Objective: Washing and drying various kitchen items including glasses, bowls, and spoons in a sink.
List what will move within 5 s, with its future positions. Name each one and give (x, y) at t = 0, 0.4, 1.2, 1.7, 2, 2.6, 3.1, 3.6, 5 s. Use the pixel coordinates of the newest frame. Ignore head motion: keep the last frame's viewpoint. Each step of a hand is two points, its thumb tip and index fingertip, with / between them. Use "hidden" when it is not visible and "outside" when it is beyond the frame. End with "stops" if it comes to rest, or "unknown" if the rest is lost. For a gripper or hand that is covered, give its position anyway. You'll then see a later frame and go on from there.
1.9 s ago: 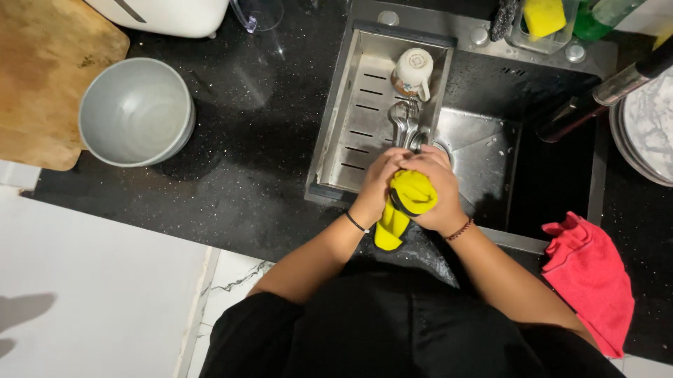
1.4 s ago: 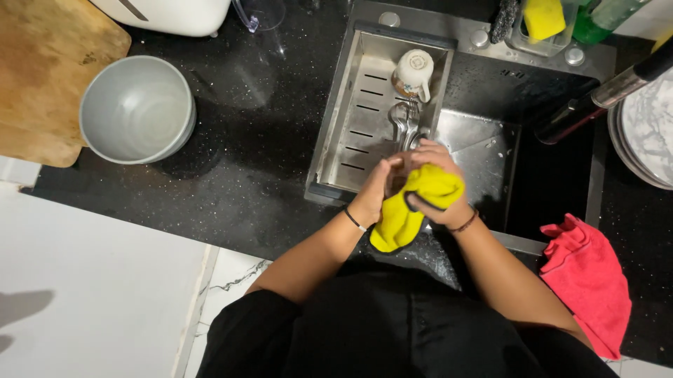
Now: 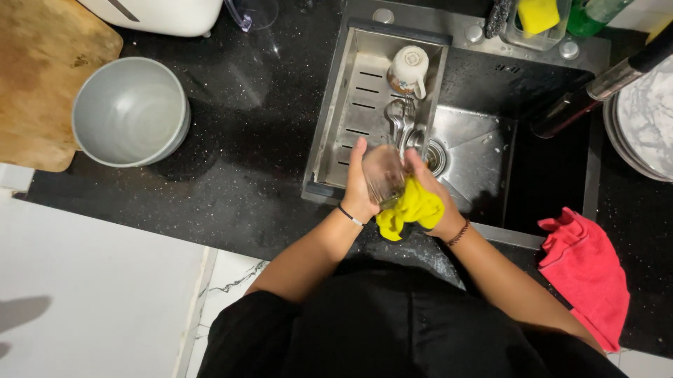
yellow and dark grey cloth: (409, 210) (399, 208) (427, 214) (424, 216) (399, 241) (325, 217) (300, 202) (301, 202) (305, 198)
clear drinking glass: (384, 174) (383, 166) (411, 193) (405, 203) (383, 199) (325, 180) (295, 14) (305, 7) outside
left hand: (358, 140)/(390, 150) (385, 152)/(387, 144) (433, 208)/(429, 173) (432, 236)/(433, 183) (378, 207)/(371, 187) (302, 196)/(299, 163) (294, 19)/outside (314, 7)/outside (406, 73)/(418, 37)
right hand: (400, 196)/(410, 153) (390, 210)/(387, 178) (428, 219)/(422, 204) (426, 228)/(415, 208) (416, 220)/(396, 205) (328, 208)/(333, 191) (300, 202)/(304, 188) stops

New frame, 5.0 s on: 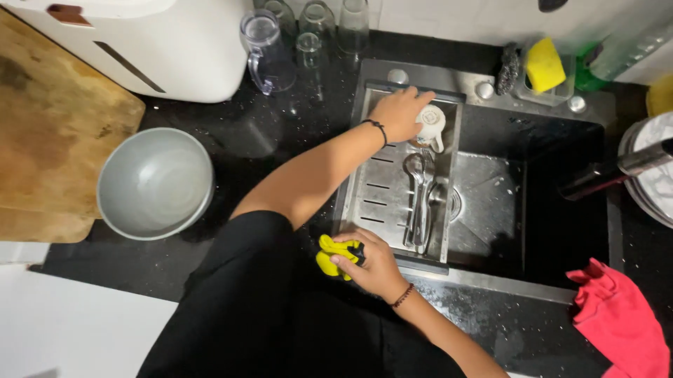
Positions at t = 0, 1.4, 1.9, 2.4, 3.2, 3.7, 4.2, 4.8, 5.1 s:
yellow and dark grey cloth: (338, 255) (353, 240) (314, 251) (316, 267) (383, 295) (452, 273) (459, 277) (466, 287) (459, 281)
white patterned mug: (426, 125) (318, 177) (305, 223) (293, 266) (352, 290) (421, 285) (427, 263) (430, 273) (423, 267)
left hand: (422, 127)/(432, 95) (286, 168)/(312, 165) (289, 235)/(307, 210) (276, 290)/(285, 249) (349, 319)/(342, 275) (425, 304)/(419, 258) (429, 272)/(431, 238) (437, 288)/(433, 248) (416, 259)/(428, 245)
right hand: (334, 260)/(339, 241) (376, 218)/(377, 213) (284, 318)/(304, 259) (295, 314)/(291, 279) (356, 325)/(351, 296) (428, 307)/(422, 278) (425, 303)/(425, 271) (441, 314)/(434, 272) (430, 319)/(426, 282)

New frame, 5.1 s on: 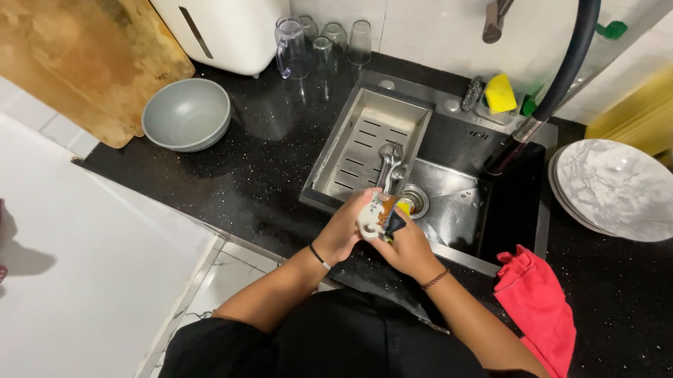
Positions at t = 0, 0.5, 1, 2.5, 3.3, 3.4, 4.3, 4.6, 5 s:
yellow and dark grey cloth: (397, 217) (402, 220) (412, 214) (398, 241) (410, 234) (417, 232) (379, 221) (323, 218) (229, 192)
white patterned mug: (376, 215) (378, 226) (370, 195) (387, 229) (382, 222) (384, 225) (360, 209) (314, 207) (241, 187)
left hand: (367, 191)/(381, 190) (377, 225)/(370, 222) (354, 173)/(365, 168) (371, 215)/(389, 208) (378, 240)/(373, 232) (375, 239)/(374, 231) (350, 214)/(357, 204) (295, 208)/(305, 195) (188, 164)/(219, 158)
right hand: (368, 244)/(372, 215) (379, 239)/(384, 218) (437, 206)/(424, 188) (411, 232)/(405, 197) (411, 221)/(410, 213) (429, 213)/(421, 207) (359, 214)/(362, 186) (340, 173)/(322, 167) (243, 137)/(223, 133)

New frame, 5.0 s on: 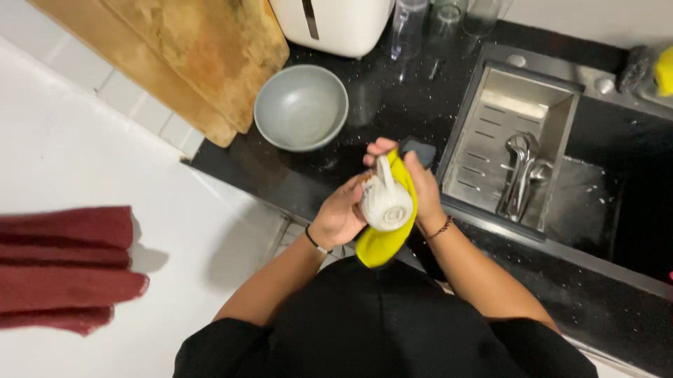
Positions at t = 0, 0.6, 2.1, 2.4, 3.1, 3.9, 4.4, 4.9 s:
yellow and dark grey cloth: (395, 215) (388, 210) (397, 185) (398, 184) (399, 188) (424, 226) outside outside
white patterned mug: (385, 201) (402, 185) (492, 49) (492, 47) (485, 56) stops
left hand: (355, 186)/(380, 174) (387, 154)/(405, 154) (386, 149)/(404, 156) (388, 150)/(405, 156) (386, 154)/(405, 159) (432, 217)/(434, 206) (583, 219)/(582, 212) (558, 194)/(547, 187)
right hand: (417, 152)/(383, 144) (415, 194)/(393, 147) (470, 44)/(509, 36) (468, 40)/(508, 34) (501, 48)/(543, 26) (485, 257)/(491, 217) outside outside

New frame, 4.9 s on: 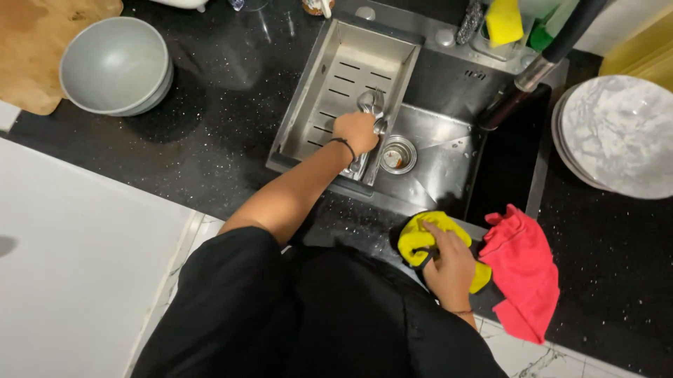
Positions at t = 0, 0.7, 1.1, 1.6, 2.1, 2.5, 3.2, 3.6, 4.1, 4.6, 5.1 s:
yellow and dark grey cloth: (436, 245) (436, 243) (437, 243) (436, 244) (419, 196) (344, 79) (339, 72) (370, 91) (337, 81) (344, 86) (341, 92)
metal spoon: (366, 113) (365, 118) (366, 117) (360, 117) (338, 88) (338, 91) (337, 95) (337, 97) (328, 98) (336, 107) hidden
left hand: (373, 135)/(368, 130) (368, 131)/(357, 127) (366, 134)/(357, 129) (359, 117)/(354, 123) (337, 96)/(340, 103) (335, 108)/(344, 112) (331, 111)/(335, 106) (329, 101)/(337, 110) (323, 99)/(327, 104) (331, 109)/(336, 117) (333, 111)/(336, 119)
right hand: (428, 249)/(425, 223) (424, 248)/(425, 221) (423, 249)/(427, 222) (419, 248)/(425, 223) (431, 179)/(430, 175) (350, 89)/(342, 64) (335, 103)/(321, 75) (393, 84)/(399, 60) (341, 102)/(328, 60) (356, 92)/(349, 69) (338, 107)/(329, 89)

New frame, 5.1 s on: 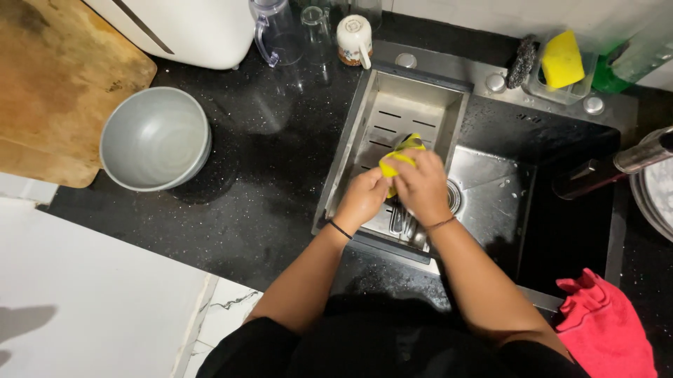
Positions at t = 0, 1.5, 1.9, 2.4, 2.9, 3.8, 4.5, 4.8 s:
yellow and dark grey cloth: (402, 162) (382, 196) (379, 195) (385, 188) (411, 174) (406, 176) (425, 172) (413, 177)
metal spoon: hidden (355, 164) (362, 166) (341, 133) (396, 169) (390, 175) (391, 167) (393, 190)
left hand: (389, 177)/(392, 183) (343, 150)/(343, 163) (350, 153)/(354, 161) (345, 146)/(353, 156) (392, 180)/(389, 188) (390, 182)/(389, 190) (391, 179)/(384, 180) (396, 196)/(388, 193)
right hand: (397, 175)/(389, 161) (373, 192)/(368, 188) (377, 190)/(372, 191) (392, 174)/(390, 170) (422, 149)/(457, 110) (409, 162)/(434, 116) (447, 156)/(444, 146) (417, 162)/(412, 161)

